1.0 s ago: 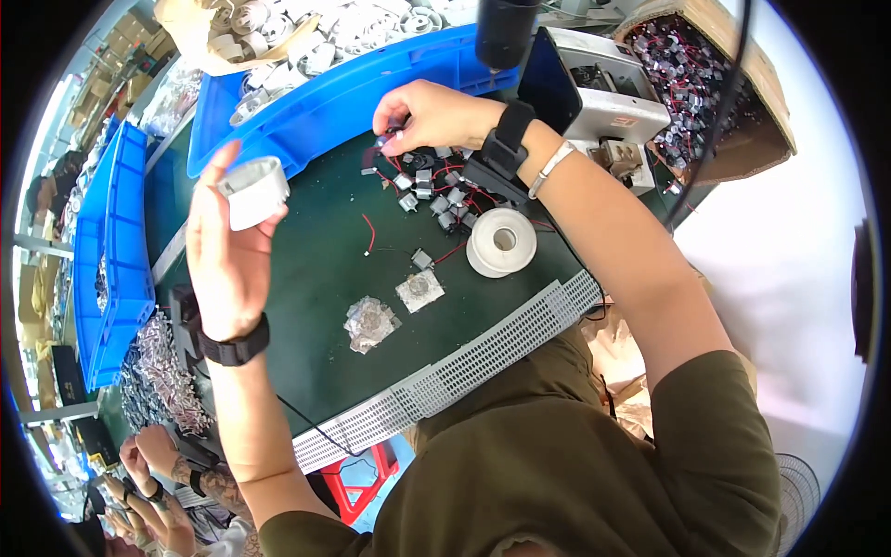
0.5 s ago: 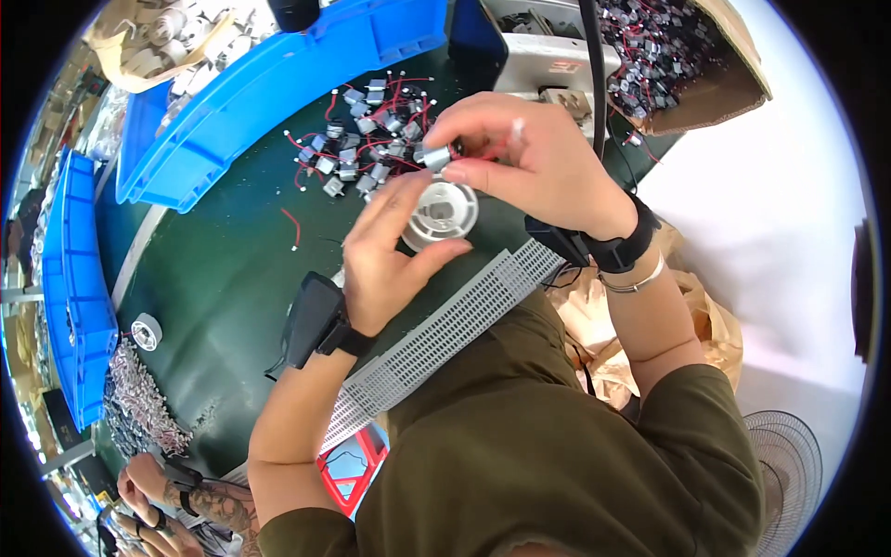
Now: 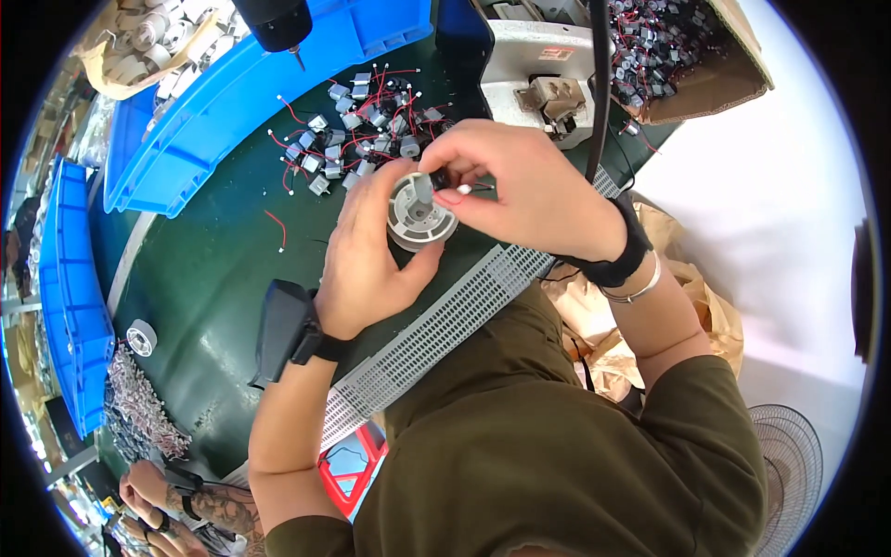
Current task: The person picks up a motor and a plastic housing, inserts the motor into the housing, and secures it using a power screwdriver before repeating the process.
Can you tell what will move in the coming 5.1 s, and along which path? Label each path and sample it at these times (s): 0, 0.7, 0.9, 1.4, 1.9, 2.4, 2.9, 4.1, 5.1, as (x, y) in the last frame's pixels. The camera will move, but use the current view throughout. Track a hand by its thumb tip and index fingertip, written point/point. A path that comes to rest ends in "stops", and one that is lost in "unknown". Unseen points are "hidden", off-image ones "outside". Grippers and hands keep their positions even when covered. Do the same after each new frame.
small motor with red and black wires: (430, 184) (413, 209) (430, 206) (402, 212) (404, 214) (406, 215) (403, 215) (404, 215) (421, 205)
black power screwdriver: (276, 19) (276, 19) outside (633, 65) (628, 73) (636, 78) (618, 78) (619, 82) (547, 90)
left hand: (442, 246)/(407, 166) (429, 269)/(415, 221) (433, 247)/(434, 208) (408, 247)/(409, 212) (407, 249)/(409, 213) (409, 249)/(408, 213) (407, 249)/(406, 213) (408, 248)/(408, 213) (432, 238)/(422, 209)

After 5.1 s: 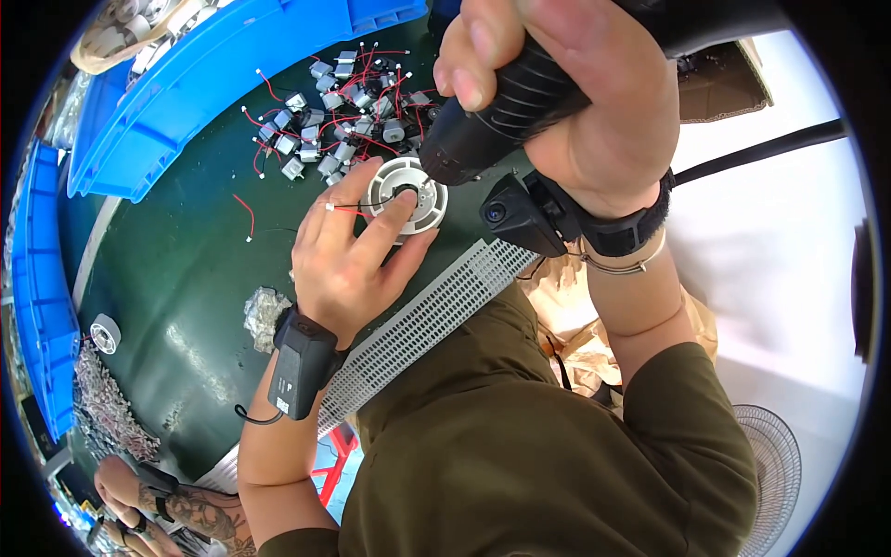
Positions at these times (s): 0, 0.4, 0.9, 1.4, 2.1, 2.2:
round white plastic housing: (406, 196) (409, 199) (418, 195) (129, 274) hidden hidden
black power screwdriver: (550, 81) (559, 81) (573, 53) (427, 1) outside outside
left hand: (415, 230)/(407, 198) (419, 234)/(409, 201) (423, 231)/(413, 200) (137, 277)/(111, 263) (201, 25)/(178, 37) (193, 20)/(172, 33)
right hand: outside outside (419, 89)/outside (292, 18)/outside (298, 198)/(278, 181) (310, 203)/(289, 185)

